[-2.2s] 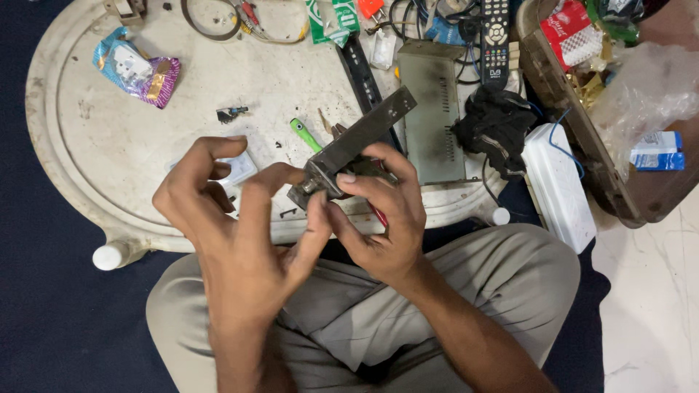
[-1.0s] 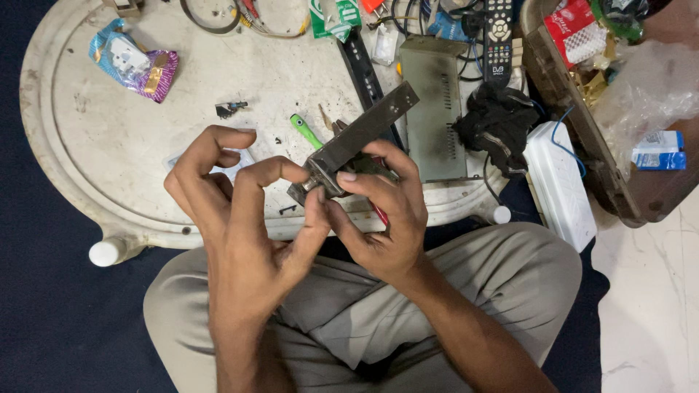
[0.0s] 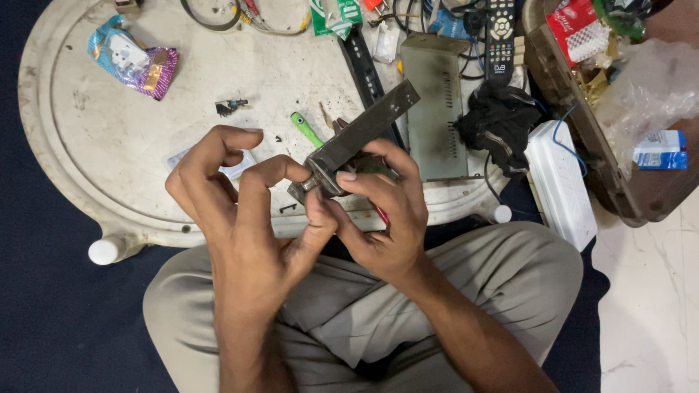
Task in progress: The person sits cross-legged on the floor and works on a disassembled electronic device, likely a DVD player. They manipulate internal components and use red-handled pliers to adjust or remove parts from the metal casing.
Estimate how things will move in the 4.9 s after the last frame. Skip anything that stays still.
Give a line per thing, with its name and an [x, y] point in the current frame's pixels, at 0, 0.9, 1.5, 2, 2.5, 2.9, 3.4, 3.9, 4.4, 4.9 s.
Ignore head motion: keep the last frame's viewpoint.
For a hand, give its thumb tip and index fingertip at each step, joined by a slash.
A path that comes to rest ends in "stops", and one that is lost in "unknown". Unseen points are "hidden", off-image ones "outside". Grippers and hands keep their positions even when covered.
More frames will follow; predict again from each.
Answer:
dark metal device chassis with circuit board: [356, 139] [356, 138] [378, 131] [373, 123] [338, 110] [330, 104] [316, 101] [301, 103] [321, 108] [316, 122]
red-handled pliers: [376, 205] [376, 205] [376, 205] [376, 205] [370, 144] [366, 137] [394, 124] [415, 206] [387, 243] [390, 268]
left hand: [335, 190]/[294, 177] [315, 196]/[300, 183] [377, 184]/[343, 132] [370, 183]/[353, 135] [356, 174]/[305, 142] [361, 173]/[297, 164] [356, 165]/[293, 162] [344, 156]/[288, 147] [364, 155]/[313, 148] [366, 172]/[324, 174]
right hand: [324, 200]/[347, 173] [340, 207]/[361, 180] [380, 172]/[415, 133] [387, 168]/[386, 136] [373, 179]/[376, 165] [370, 176]/[386, 160] [397, 154]/[379, 149] [444, 260]/[448, 265] [442, 269]/[470, 301] [447, 288]/[475, 334]

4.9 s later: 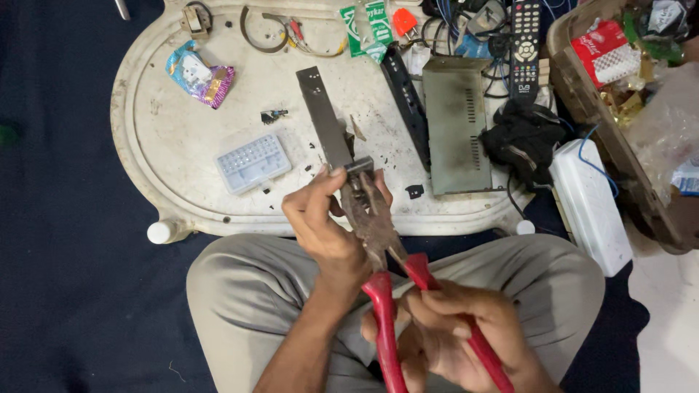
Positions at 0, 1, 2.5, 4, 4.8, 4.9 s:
right hand: [439, 286]/[465, 333] [439, 308]/[460, 350] [406, 324]/[370, 323] [414, 321]/[411, 346] [413, 337]/[439, 354] [424, 327]/[422, 342]

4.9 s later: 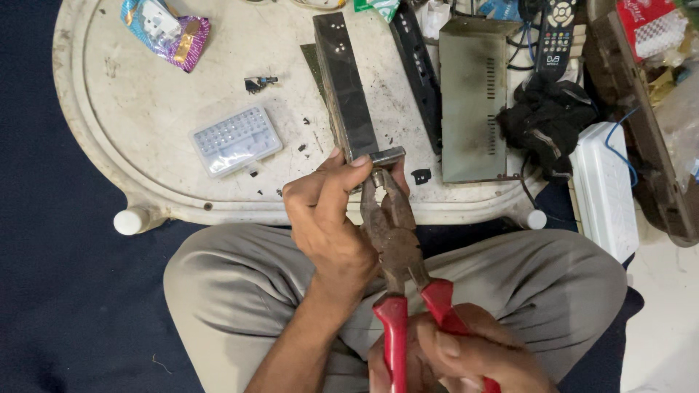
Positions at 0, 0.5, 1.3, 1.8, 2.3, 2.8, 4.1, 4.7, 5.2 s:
dark metal device chassis with circuit board: [348, 96] [348, 95] [354, 95] [351, 98] [337, 92] [345, 99] [331, 99] [349, 93] [335, 94]
red-handled pliers: [406, 275] [442, 276] [402, 272] [442, 281] [400, 300] [404, 278] [395, 154] [396, 157] [387, 165]
left hand: [396, 164]/[357, 158] [401, 166]/[355, 159] [389, 173]/[356, 160] [396, 170]/[352, 166] [387, 160]/[335, 158] [389, 166]/[331, 153] [372, 166]/[316, 156] [368, 159]/[333, 151] [362, 161]/[319, 158]
right hand: [448, 335]/[444, 349] [504, 328]/[442, 321] [411, 335]/[404, 328] [479, 343]/[420, 319] [429, 359]/[386, 320] [439, 324]/[389, 323] [376, 190]/[375, 160] [376, 181]/[380, 153] [369, 189]/[372, 158]

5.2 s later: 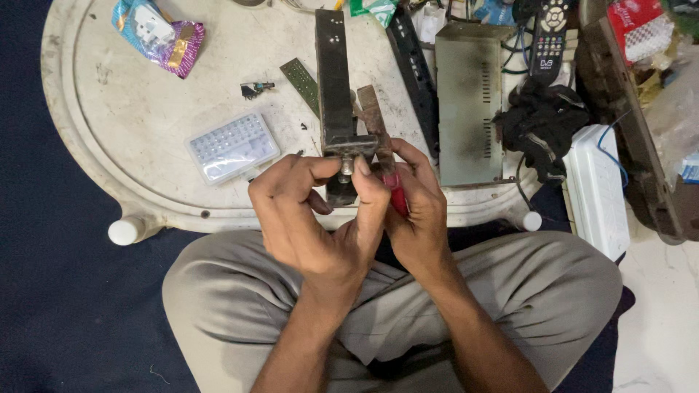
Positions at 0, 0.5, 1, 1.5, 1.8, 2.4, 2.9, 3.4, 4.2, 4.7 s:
dark metal device chassis with circuit board: [337, 96] [338, 93] [344, 93] [332, 105] [330, 106] [334, 107] [349, 107] [338, 108] stops
red-handled pliers: [387, 166] [389, 163] [398, 159] [498, 230] [420, 284] [408, 268] [425, 279] [402, 274] [407, 264] [402, 268]
left hand: [367, 162]/[326, 160] [360, 157]/[324, 156] [399, 168]/[343, 123] [389, 153]/[340, 123] [387, 160]/[336, 136] [387, 165]/[340, 136] [393, 167]/[350, 140] [390, 161]/[342, 136] stops
right hand: [369, 190]/[372, 160] [373, 189]/[374, 158] [393, 179]/[390, 154] [497, 272]/[456, 250] [458, 325]/[461, 344] [434, 301]/[396, 329] [453, 304]/[472, 361] [426, 313]/[383, 322] [437, 307]/[398, 302] [438, 311]/[394, 307]

